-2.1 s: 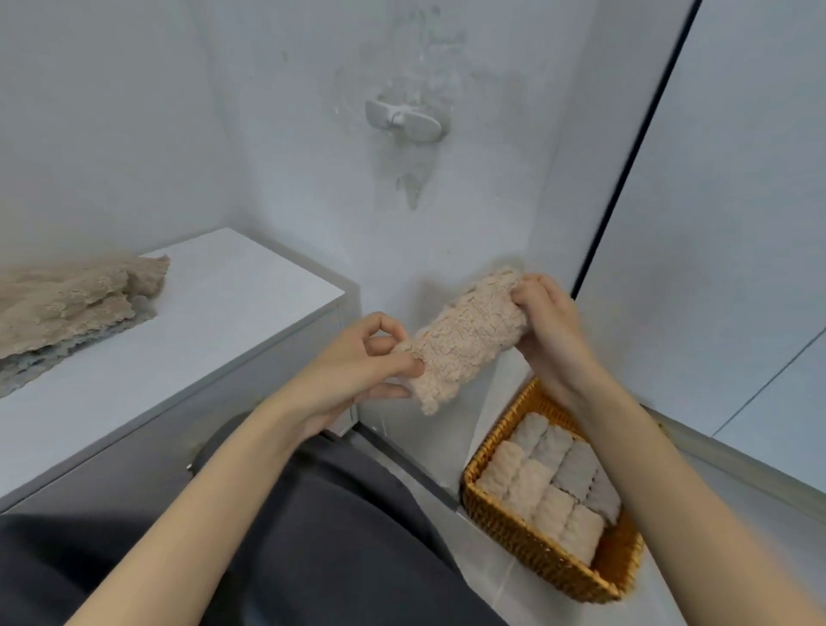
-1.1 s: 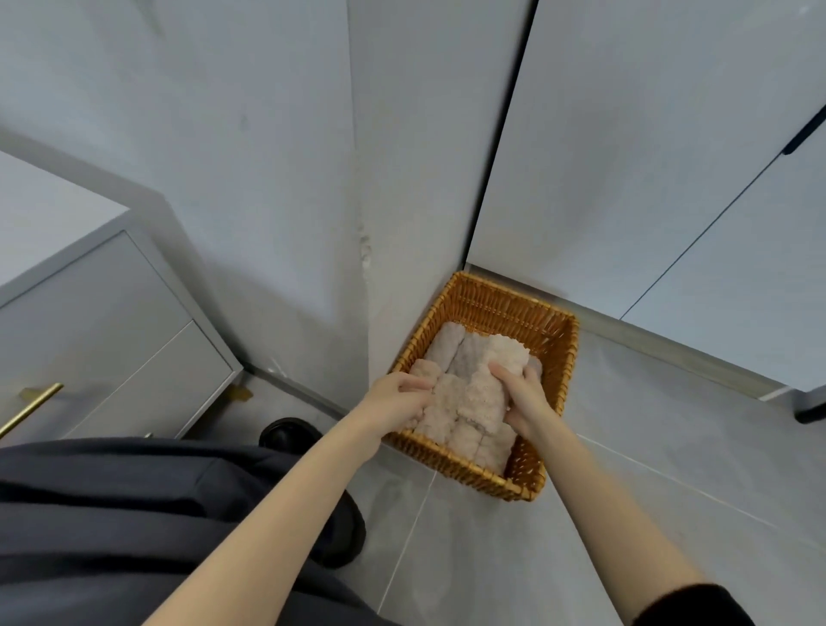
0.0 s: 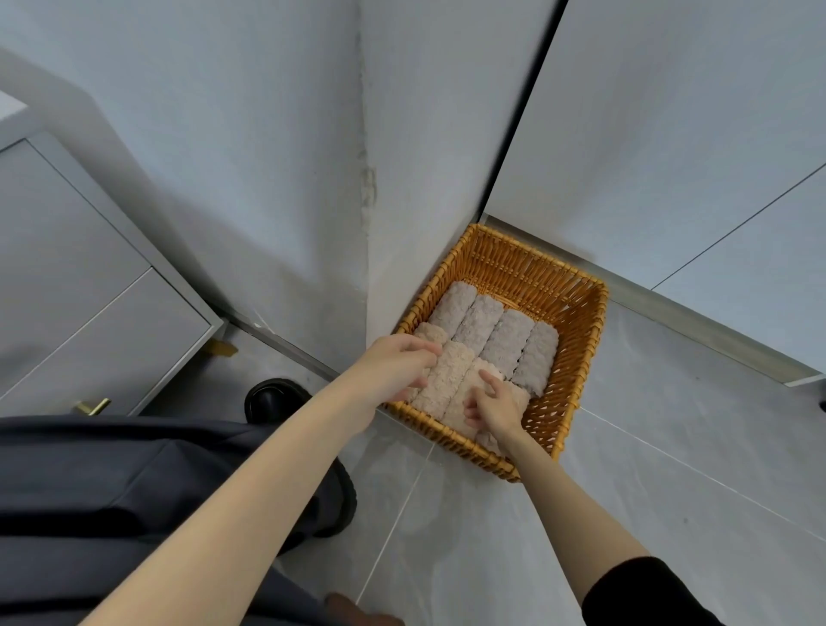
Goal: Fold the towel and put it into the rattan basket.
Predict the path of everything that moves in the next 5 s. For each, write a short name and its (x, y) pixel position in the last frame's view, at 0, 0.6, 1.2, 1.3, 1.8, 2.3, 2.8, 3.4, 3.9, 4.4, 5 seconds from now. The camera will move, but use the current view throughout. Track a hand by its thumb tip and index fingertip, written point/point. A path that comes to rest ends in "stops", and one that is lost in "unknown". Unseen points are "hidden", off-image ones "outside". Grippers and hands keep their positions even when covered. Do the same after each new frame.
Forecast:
beige textured towel: (470, 398) (466, 418) (466, 418) (466, 418) hidden hidden hidden hidden hidden hidden hidden
left hand: (431, 355)/(445, 349) (408, 336)/(422, 331) outside outside unknown
right hand: (474, 392)/(483, 373) (461, 359)/(446, 350) (109, 242)/(58, 230) outside outside outside outside outside outside outside outside

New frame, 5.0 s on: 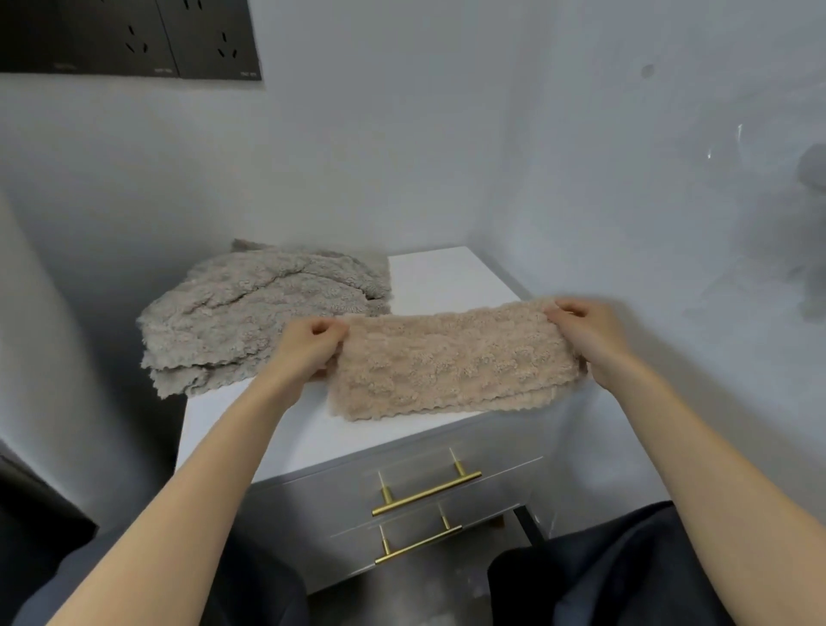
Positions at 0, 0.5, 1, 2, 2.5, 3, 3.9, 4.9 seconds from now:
beige textured towel: (449, 361) (452, 361) (454, 355) (453, 359) (451, 360) (456, 358) (452, 357) (448, 328)
left hand: (347, 323)/(352, 333) (363, 328)/(345, 346) (359, 314)/(346, 321) (427, 343)/(425, 306) (418, 351)/(396, 317) (400, 343)/(377, 305) (406, 322)/(381, 333) (430, 344)/(416, 318)
right hand: (546, 307)/(539, 305) (545, 326)/(561, 344) (560, 322)/(573, 335) (456, 339)/(450, 316) (480, 348)/(479, 320) (519, 353)/(543, 329) (543, 306)/(541, 291) (461, 279)/(440, 271)

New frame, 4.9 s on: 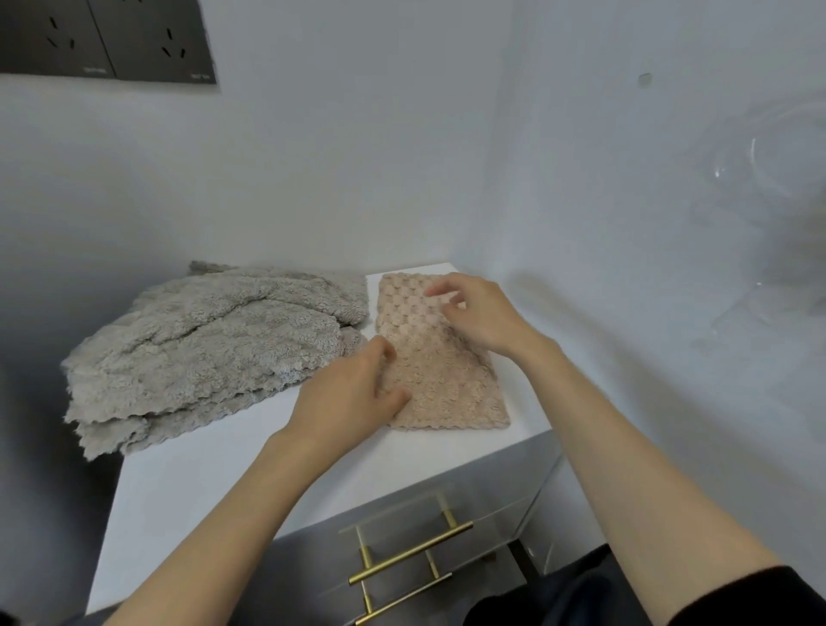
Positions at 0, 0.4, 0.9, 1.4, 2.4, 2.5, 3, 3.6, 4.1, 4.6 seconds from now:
left hand: (413, 381)/(397, 350) (407, 426)/(422, 395) (393, 406)/(409, 383) (401, 375)/(370, 405) (397, 375)/(375, 404) (394, 374)/(374, 403) (408, 388)/(424, 381) (388, 379)/(382, 392) (407, 365)/(384, 396) (404, 369)/(384, 391)
right hand: (445, 304)/(423, 295) (475, 422)/(455, 407) (478, 397)/(455, 388) (486, 369)/(485, 374) (433, 417)/(417, 368) (447, 413)/(436, 365) (499, 399)/(473, 356) (504, 366)/(495, 373) (502, 362)/(510, 364) (442, 402)/(418, 357)

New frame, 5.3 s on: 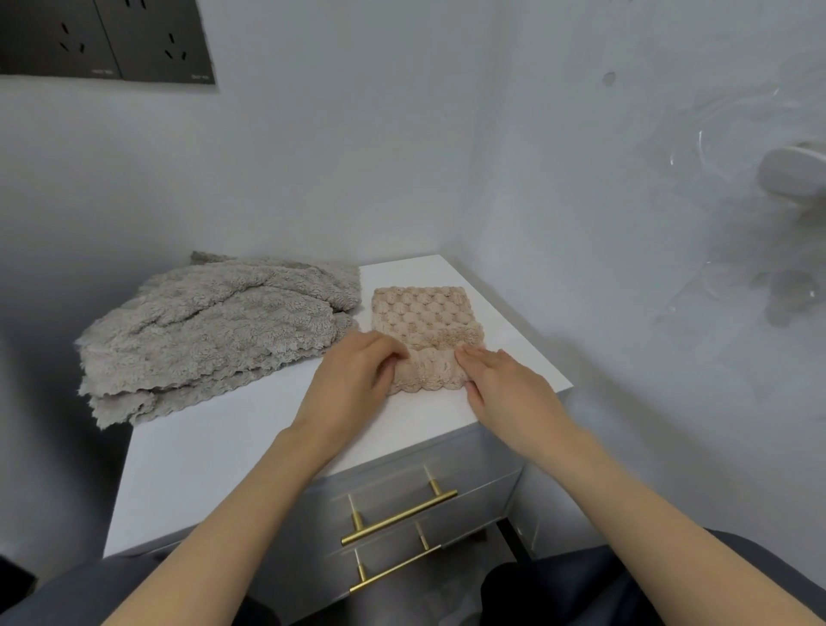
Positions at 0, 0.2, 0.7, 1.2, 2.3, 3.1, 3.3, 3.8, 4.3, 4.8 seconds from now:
beige textured towel: (426, 338) (428, 337) (433, 343) (422, 340) (431, 339) (438, 363) (436, 363) (435, 360) (439, 348) (609, 442)
left hand: (393, 358)/(403, 350) (398, 389)/(408, 351) (397, 338)/(369, 374) (394, 340)/(377, 348) (382, 369)/(410, 330) (389, 349)/(365, 369) (390, 344)/(370, 344) (386, 344)/(378, 361) (391, 329)/(380, 340) (491, 355)/(472, 369)
right hand: (470, 373)/(453, 335) (483, 370)/(452, 341) (481, 339)/(477, 344) (469, 349)/(444, 322) (484, 362)/(454, 333) (482, 335)/(489, 344) (481, 331)/(490, 343) (475, 319)/(494, 349) (494, 297)/(500, 321) (635, 350)/(631, 358)

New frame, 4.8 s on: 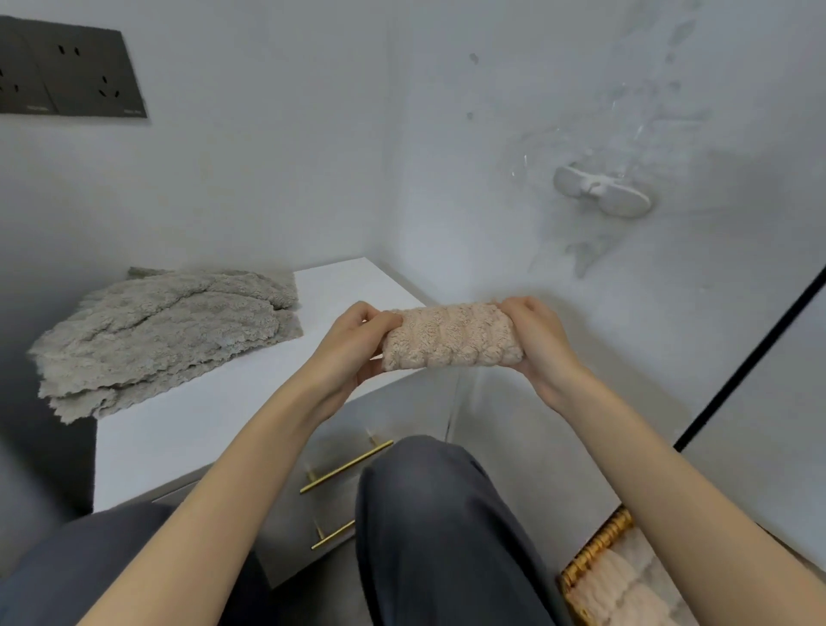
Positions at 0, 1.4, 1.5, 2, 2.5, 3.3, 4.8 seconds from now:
beige textured towel: (452, 336) outside outside outside outside outside hidden
left hand: (398, 315)/(385, 325) (716, 575)/(711, 566) (717, 570)/(714, 563) (730, 589)/(738, 594) (688, 582)/(686, 578) (567, 412)/(581, 401) (221, 333)/(214, 314)
right hand: (495, 302)/(493, 308) outside outside outside outside (605, 485)/(588, 466) (280, 300)/(281, 286)

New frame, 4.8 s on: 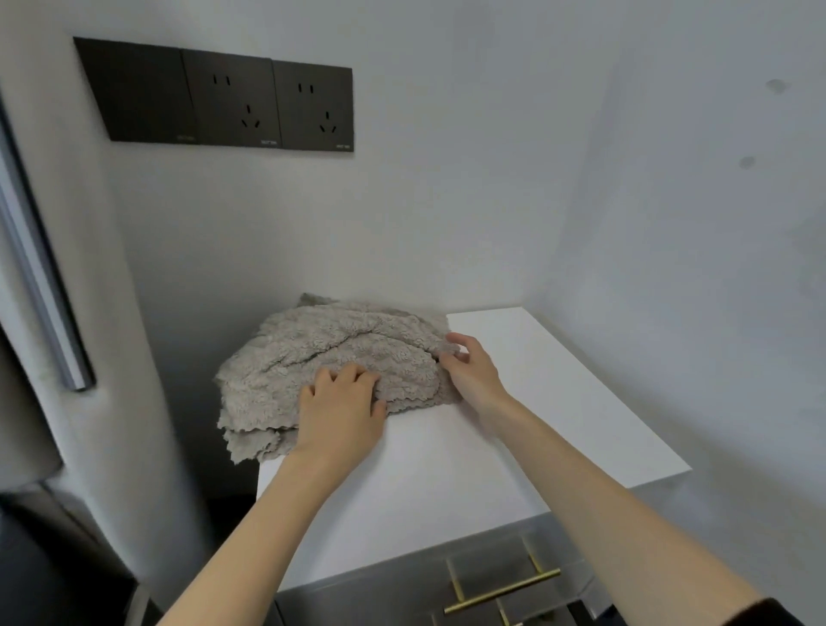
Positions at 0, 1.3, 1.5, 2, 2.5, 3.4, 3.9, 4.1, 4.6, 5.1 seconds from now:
grey textured towel: (342, 359) (518, 448) (523, 450) (509, 417) (562, 369) (561, 382) (489, 388) (486, 401) (476, 389) (513, 362)
left hand: (384, 387)/(378, 361) (494, 407)/(468, 402) (497, 408)/(472, 418) (494, 344)/(492, 339) (484, 352)/(431, 337) (464, 359)/(464, 370) (371, 307)/(370, 316) (363, 310)/(371, 301) (380, 347)/(368, 311) (380, 306)/(382, 335)
right hand: (443, 355)/(443, 337) (593, 333)/(594, 330) (571, 371)/(581, 349) (542, 411)/(516, 364) (601, 309)/(577, 302) (605, 315)/(562, 322) (586, 341)/(557, 345) (565, 372)/(548, 383) (566, 386)/(561, 345) (641, 312)/(637, 327)

